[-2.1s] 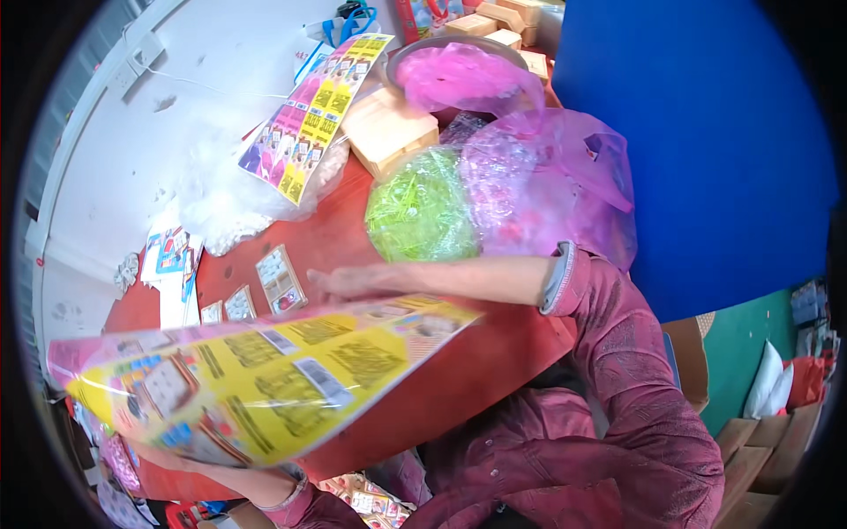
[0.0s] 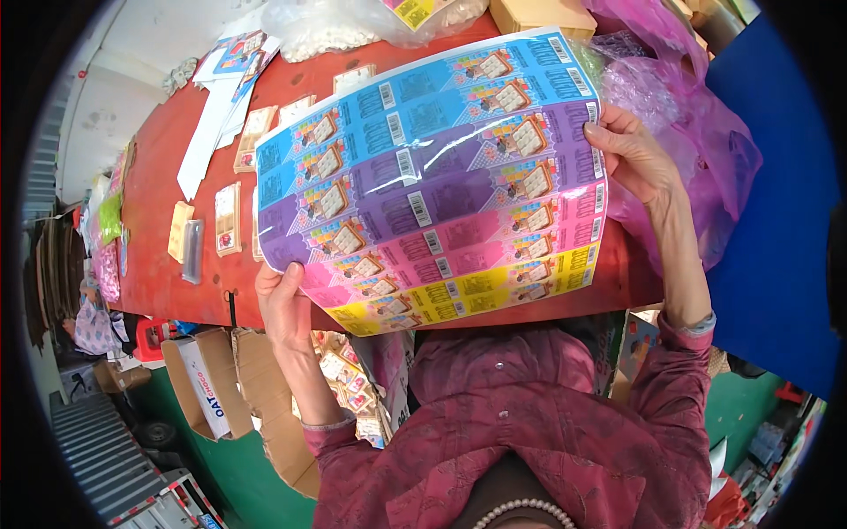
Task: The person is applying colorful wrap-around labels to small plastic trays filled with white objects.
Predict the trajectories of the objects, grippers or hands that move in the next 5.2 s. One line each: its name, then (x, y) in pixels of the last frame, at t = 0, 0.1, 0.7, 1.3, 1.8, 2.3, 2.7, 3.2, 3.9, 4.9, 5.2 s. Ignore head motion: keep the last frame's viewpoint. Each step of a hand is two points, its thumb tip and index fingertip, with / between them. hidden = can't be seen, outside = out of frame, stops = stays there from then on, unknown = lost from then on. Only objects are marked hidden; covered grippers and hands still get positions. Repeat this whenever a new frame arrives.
colorful label sheet: (430, 192) (429, 189) (430, 149) (445, 207) (447, 214) (470, 198) (470, 207) (474, 217) (480, 220) (428, 257) (423, 286)
left hand: (296, 264)/(292, 240) (287, 269)/(284, 242) (298, 88)/(223, 51) (331, 161)/(340, 140) (311, 186)/(314, 169) (320, 217)/(288, 174) (338, 267)/(310, 218) (348, 284)/(316, 233) (349, 275)/(337, 268) (335, 323)/(276, 292) (328, 308)/(314, 291)
right hand: (589, 128)/(570, 112) (591, 123)/(571, 106) (623, 65)/(579, 25) (576, 82)/(569, 70) (568, 237)/(565, 218) (610, 225)/(639, 186) (606, 240)/(624, 193) (620, 236)/(634, 196) (516, 303)/(553, 187) (415, 292)/(419, 282) (450, 294)/(464, 285)

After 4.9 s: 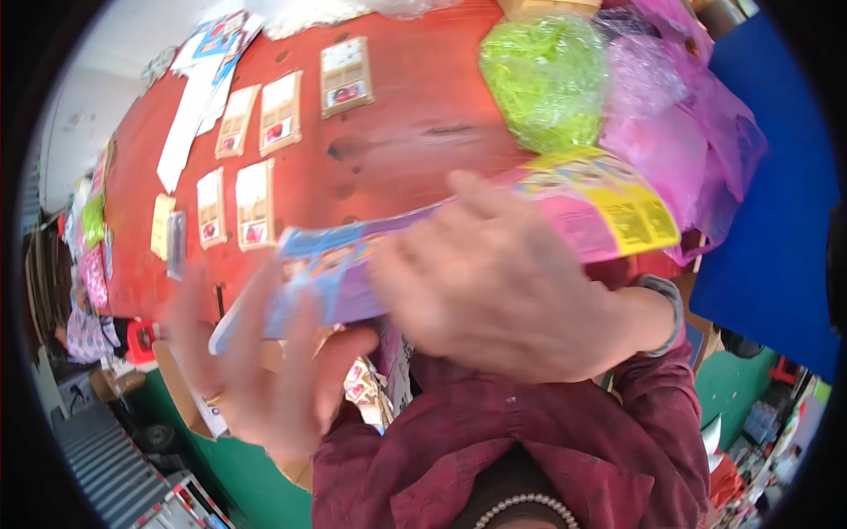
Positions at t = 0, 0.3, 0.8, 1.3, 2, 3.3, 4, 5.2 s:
colorful label sheet: (443, 238) (438, 271) (450, 268) (428, 256) (491, 256) (467, 285) (512, 226) (466, 234)
blue wrap-around label: hidden hidden hidden hidden hidden hidden (461, 264) (423, 251)
left hand: (343, 319)/(273, 288) (330, 300)/(313, 283) (420, 263)/(406, 250) (361, 243)/(352, 239) (426, 251)/(431, 251) (413, 273)/(396, 240) (415, 248)/(418, 229) (402, 218)/(383, 196)
right hand: (429, 278)/(435, 266) (467, 278)/(483, 268) (489, 250)/(505, 235) (599, 188)/(590, 166) (572, 171)/(554, 165) (505, 268)/(486, 235) (590, 167)/(559, 161) (514, 222)/(519, 199)

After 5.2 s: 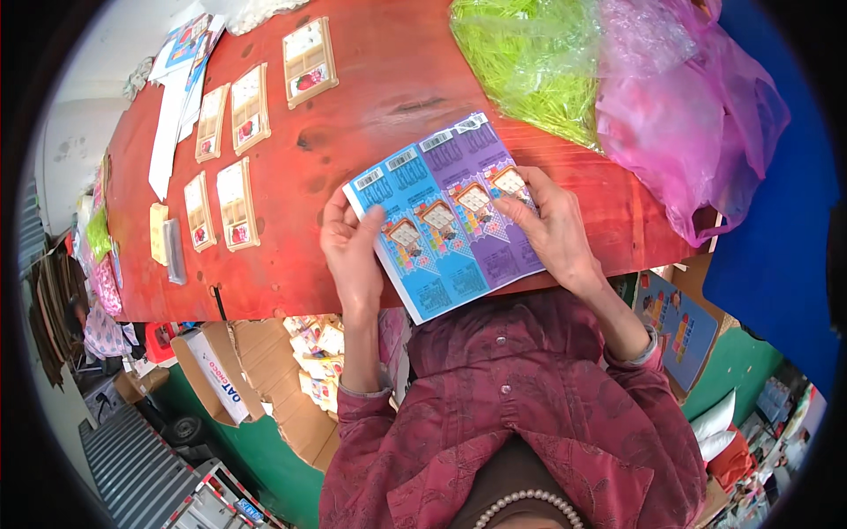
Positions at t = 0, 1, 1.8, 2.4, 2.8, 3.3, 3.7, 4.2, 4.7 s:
colorful label sheet: (447, 218) (457, 221) (472, 249) (487, 255) (493, 251) (541, 220) (542, 214) (549, 236) (547, 244)
blue wrap-around label: (401, 241) (420, 254) (413, 278) (430, 287) (440, 285) (487, 262) (468, 236) (471, 246) (475, 243)
left hand: (377, 206)/(357, 183) (403, 240)/(344, 206) (351, 266)/(351, 250) (366, 254)/(375, 224) (376, 241)/(384, 227) (444, 247)/(448, 234) (428, 241)/(445, 232) (462, 258)/(467, 249) (464, 254)/(468, 247)
right hand: (501, 203)/(507, 176) (501, 167)/(520, 112) (537, 188)/(533, 139) (551, 165)/(550, 154) (547, 155)/(545, 150) (485, 248)/(488, 207) (465, 266)/(469, 224) (479, 264)/(472, 240) (483, 269)/(481, 247)

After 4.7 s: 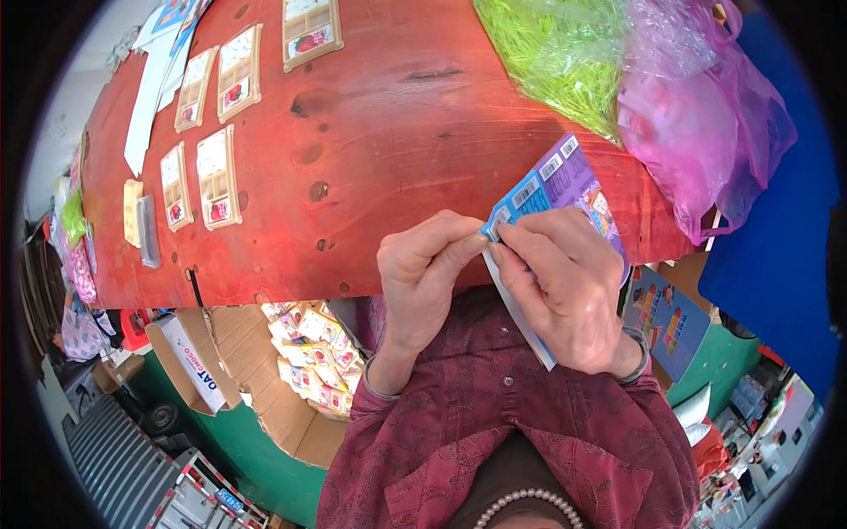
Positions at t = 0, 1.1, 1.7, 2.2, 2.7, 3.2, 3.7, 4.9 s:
colorful label sheet: (559, 231) (481, 176) (665, 29) (678, 17) stops
blue wrap-around label: (498, 226) (625, 239) (731, 300) (721, 306) (705, 280) (686, 271) (608, 241) (474, 199)
beige plastic tray of white pieces: (311, 26) (311, 26) (311, 26) (311, 26) (324, 13) (485, 156) (486, 175) (486, 175)
left hand: (483, 237)/(488, 230) (312, 280)/(319, 257) outside outside (353, 31)/(323, 9) (511, 217)/(492, 164) (600, 349)/(567, 207) (429, 191)/(419, 177)
right hand: (507, 255)/(508, 231) (705, 240)/(694, 197) (779, 304)/(777, 299) (767, 306)/(766, 296) (761, 268)/(757, 261) (748, 245)/(749, 237) (617, 250)/(622, 244) (523, 223)/(533, 185)

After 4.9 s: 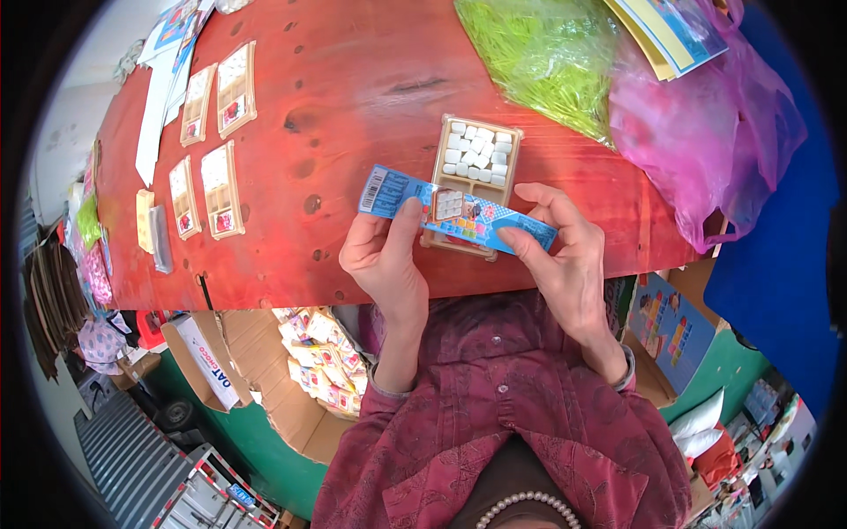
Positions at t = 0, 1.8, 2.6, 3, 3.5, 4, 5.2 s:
blue wrap-around label: (457, 210) (411, 303) (404, 304) (500, 312) (496, 344) (484, 344) (470, 323)
beige plastic tray of white pieces: (472, 183) (412, 282) (397, 272) (520, 354) (518, 358) (500, 355) (491, 342)
left hand: (412, 204)/(402, 190) (384, 315)/(372, 307) (389, 323)/(352, 309) (445, 379)/(444, 366) (477, 347)/(473, 303) (478, 320)/(467, 293) (447, 340)/(445, 290)
right hand: (508, 233)/(520, 194) (449, 296)/(458, 261) (447, 295)/(457, 264) (510, 319)/(493, 311) (519, 344)/(512, 329) (509, 345)/(498, 331) (494, 315)/(489, 304)

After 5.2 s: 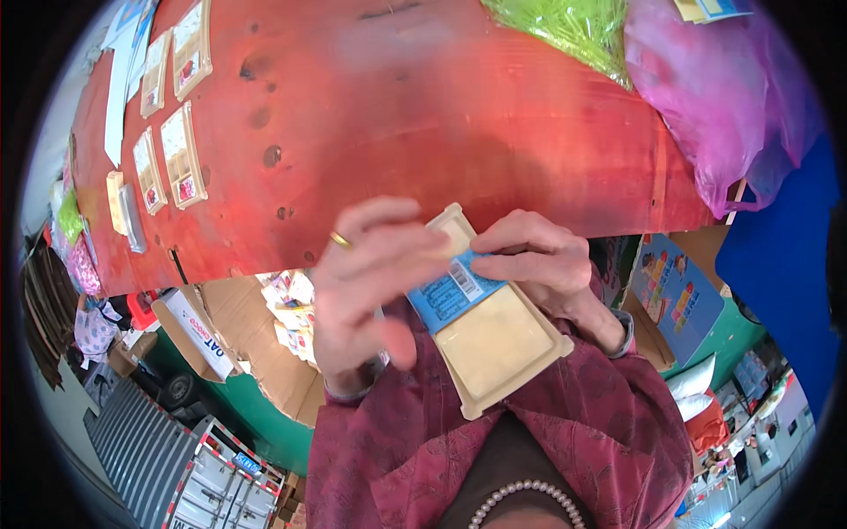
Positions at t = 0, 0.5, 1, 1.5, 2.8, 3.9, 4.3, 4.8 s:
colorful label sheet: (712, 9) (712, 9) (712, 9) (712, 9) outside (608, 171) (637, 170) (631, 173)
blue wrap-around label: (454, 291) (310, 306) (256, 310) (288, 336) hidden hidden hidden hidden
beige plastic tray of white pieces: (479, 315) (451, 269) (257, 313) (286, 337) hidden hidden hidden hidden
left hand: (424, 319)/(420, 256) (436, 305)/(430, 270) (260, 327)/(258, 308) (294, 342)/(286, 331) outside (518, 164)/(535, 142) (545, 194)/(556, 174) (540, 190)/(553, 164)
right hand: (482, 281)/(475, 269) (464, 289)/(456, 258) unknown

